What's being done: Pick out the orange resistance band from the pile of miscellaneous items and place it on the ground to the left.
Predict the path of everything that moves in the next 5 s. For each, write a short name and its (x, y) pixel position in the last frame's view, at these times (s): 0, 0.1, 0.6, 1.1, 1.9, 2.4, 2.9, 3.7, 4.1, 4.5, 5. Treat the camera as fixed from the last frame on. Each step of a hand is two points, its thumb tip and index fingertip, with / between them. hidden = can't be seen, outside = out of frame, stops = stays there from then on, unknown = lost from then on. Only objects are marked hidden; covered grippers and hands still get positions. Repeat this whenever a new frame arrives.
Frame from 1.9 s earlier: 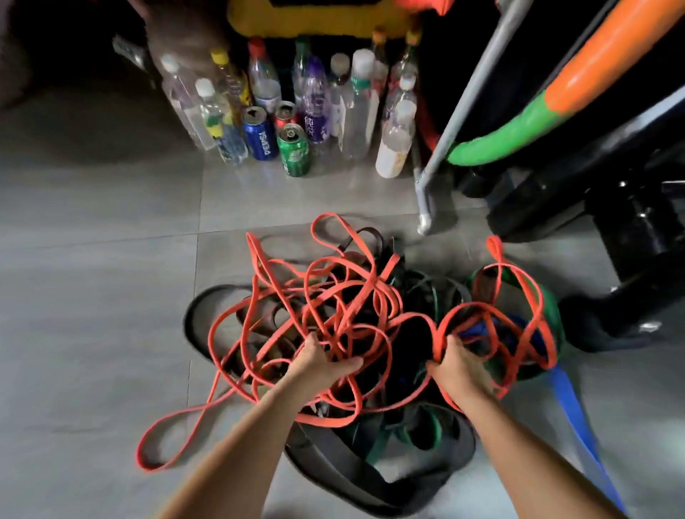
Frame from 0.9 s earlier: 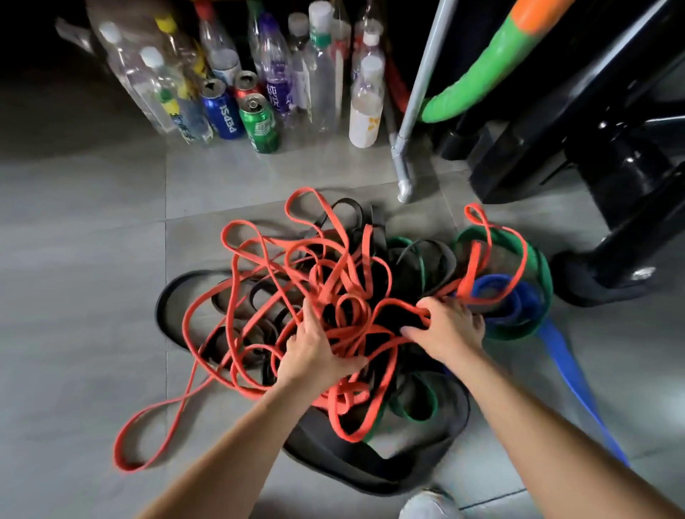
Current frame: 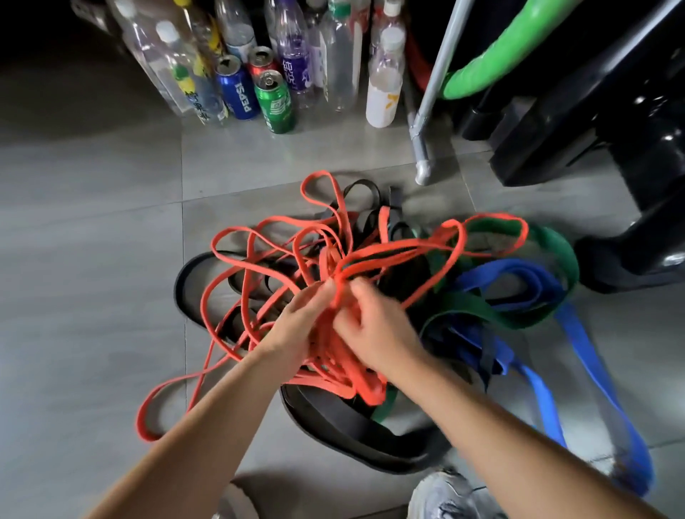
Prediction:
bunch of orange resistance bands: (326, 294) (318, 289) (193, 320) (183, 322) (154, 353) (186, 351) (192, 330) (107, 344) (8, 371) (22, 370) (45, 368)
bunch of black resistance bands: (375, 412) (375, 412) (375, 412) (375, 412) (320, 316) (336, 320) (341, 328) (341, 328) (325, 291) (332, 299) (327, 302)
left hand: (340, 282)/(347, 289) (332, 281)/(339, 289) (97, 333)/(95, 306) (140, 371)/(126, 350) (86, 439)/(81, 409) (123, 427)/(103, 415) (238, 374)/(180, 324) (53, 354)/(27, 354) outside (144, 384)/(88, 325) (108, 395)/(110, 391)
right hand: (341, 306)/(343, 298) (305, 336)/(308, 331) (356, 326)/(354, 308) (269, 336)/(267, 319) (229, 369)/(230, 330) (336, 222)/(347, 218) (279, 278)/(291, 250) (286, 350)/(296, 278) (281, 351)/(289, 288) (256, 381)/(234, 326) (299, 378)/(300, 361)

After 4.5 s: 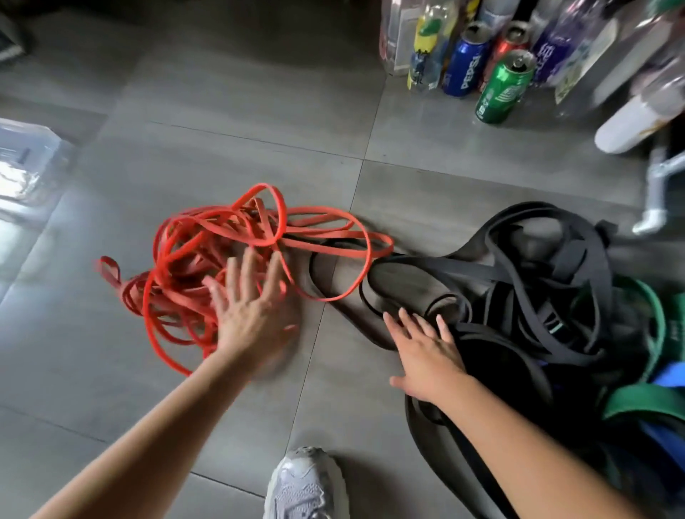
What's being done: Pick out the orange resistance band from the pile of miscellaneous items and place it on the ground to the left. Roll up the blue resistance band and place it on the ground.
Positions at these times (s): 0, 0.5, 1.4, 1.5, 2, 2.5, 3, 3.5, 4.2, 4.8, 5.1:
bunch of orange resistance bands: (214, 268) (216, 271) (221, 266) (210, 269) (185, 279) (212, 292) stops
bunch of black resistance bands: (514, 326) (515, 329) (519, 328) (519, 328) (519, 328) (519, 328) (500, 328) (431, 337) (430, 325) (432, 337) (420, 335)
green resistance band: (648, 364) (648, 364) (648, 364) (648, 364) (648, 364) (648, 364) (648, 364) (648, 364) (674, 390) (661, 396) (666, 392)
left hand: (293, 324)/(275, 250) (255, 318)/(253, 314) (322, 259)/(338, 236) (306, 263)/(320, 258) (200, 352)/(219, 301) (376, 381)/(385, 315) (441, 323)/(424, 309) (391, 346)/(359, 316) (473, 379)/(473, 340) (505, 470)/(502, 429) (466, 467)/(464, 435)
right hand: (390, 370)/(387, 305) (428, 386)/(439, 371) (475, 382)/(476, 341) (474, 374)/(476, 333) (496, 366)/(535, 301) (498, 358)/(520, 307) (446, 355)/(454, 328) (500, 351)/(506, 333) (559, 444)/(589, 431) (609, 432)/(635, 391) (565, 451)/(578, 407)

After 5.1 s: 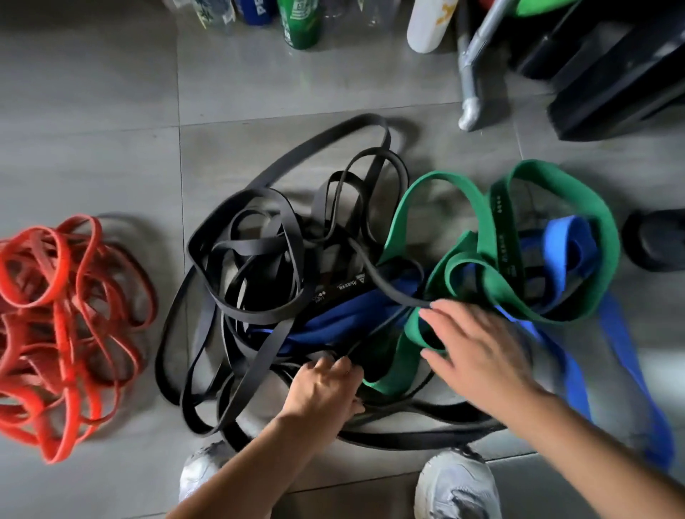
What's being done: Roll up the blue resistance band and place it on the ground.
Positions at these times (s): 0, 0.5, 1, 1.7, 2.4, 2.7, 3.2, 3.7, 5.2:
bunch of black resistance bands: (284, 294) (286, 292) (270, 284) (277, 289) (269, 297) (265, 299) (225, 303) (221, 268) (221, 268)
green resistance band: (487, 268) (483, 258) (483, 258) (483, 258) (495, 231) (502, 267) (502, 267) (517, 230) (501, 324)
blue resistance band: (546, 300) (546, 300) (546, 300) (489, 308) (517, 283) (510, 284) (476, 292) (569, 277) (583, 361)
left hand: (358, 398)/(354, 370) (296, 370)/(296, 365) (227, 286)/(257, 283) (342, 359)/(337, 311) (268, 372)/(249, 363) (331, 421)/(339, 347) (211, 384)/(226, 351) (422, 354)/(415, 327) (503, 325)/(484, 313)
right hand: (426, 350)/(428, 308) (357, 314)/(365, 298) (204, 310)/(213, 315) (360, 334)/(358, 301) (522, 265)/(537, 262) (390, 357)/(386, 291) (465, 339)/(446, 337) (590, 264)/(592, 249) (538, 379)/(570, 318)

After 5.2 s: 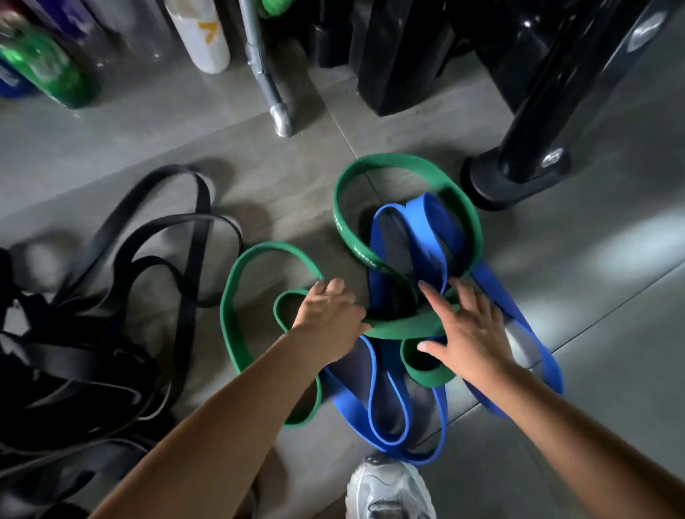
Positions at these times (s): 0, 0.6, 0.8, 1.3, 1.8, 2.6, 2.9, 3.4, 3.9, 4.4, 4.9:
green resistance band: (375, 316) (228, 132) (234, 135) (248, 139) (332, 205) (355, 198) (348, 210) (354, 245) stops
blue resistance band: (412, 342) (412, 342) (412, 342) (412, 342) (412, 342) (484, 308) (479, 304) outside hidden hidden hidden
left hand: (370, 318)/(357, 310) outside unknown
right hand: (423, 355)/(431, 286) (310, 246)/(371, 170) (323, 253)/(370, 187) outside (380, 343)/(408, 276) (380, 401)/(387, 303) (426, 404)/(418, 383) (436, 489)/(426, 445) unknown

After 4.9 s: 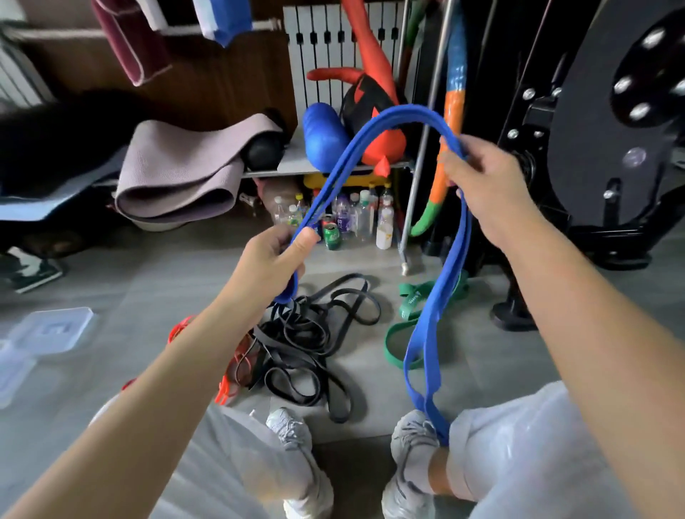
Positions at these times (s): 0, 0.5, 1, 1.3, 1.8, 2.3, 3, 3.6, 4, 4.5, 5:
blue resistance band: (449, 182) (464, 187) (385, 365) (379, 382) (381, 385) (383, 395) (379, 375) (370, 321) (367, 304) (374, 293) (390, 283)
left hand: (309, 225)/(309, 245) (317, 227)/(320, 236) (366, 376)/(361, 364) (345, 320)/(331, 320) (356, 326)/(343, 329) (371, 319)/(357, 322) (371, 332)/(361, 330) (359, 329)/(349, 327) (362, 326)/(355, 322) (375, 309)/(363, 306) (380, 306)/(378, 289)
right hand: (435, 154)/(436, 141) (460, 145)/(459, 130) (401, 350)/(404, 308) (410, 346)/(414, 321) (424, 367)/(430, 353) (437, 369)/(446, 359) (427, 356)/(433, 341) (442, 418)/(434, 402) (439, 395)/(442, 397) (421, 343)/(422, 322) (380, 309)/(380, 289)

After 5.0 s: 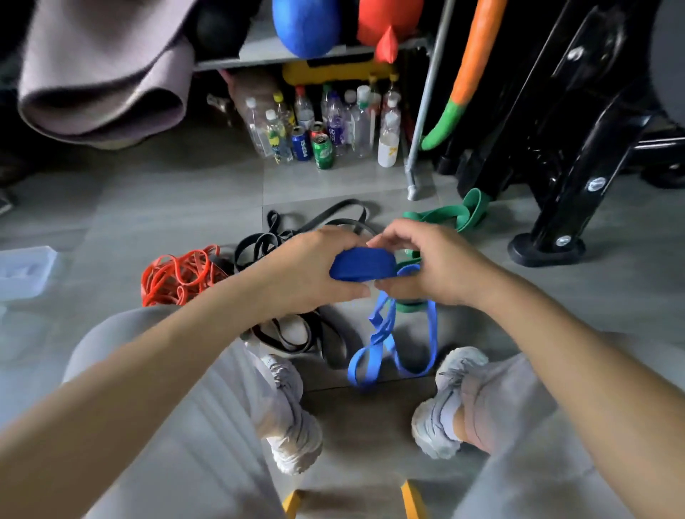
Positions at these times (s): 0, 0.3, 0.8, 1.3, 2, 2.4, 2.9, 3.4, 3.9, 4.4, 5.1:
blue resistance band: (383, 300) (376, 293) (374, 285) (363, 293) (365, 268) (364, 309) (365, 271) (374, 291) (374, 265) (374, 286) (364, 231)
left hand: (372, 286)/(370, 255) (347, 274)/(349, 249) (349, 267)/(344, 220) (366, 290)/(362, 253) (349, 241)/(360, 214) (350, 293)/(351, 254) (361, 249)/(361, 213) (367, 277)/(369, 229) (363, 246)/(362, 210) (355, 267)/(362, 221) (343, 219)/(344, 190)
right hand: (373, 288)/(374, 255) (361, 284)/(361, 255) (376, 271)/(369, 245) (362, 282)/(345, 252) (364, 258)/(362, 221) (350, 288)/(358, 268) (365, 264)/(359, 230) (356, 274)/(363, 260) (368, 261)/(370, 215) (354, 276)/(361, 247) (353, 252)/(355, 211)

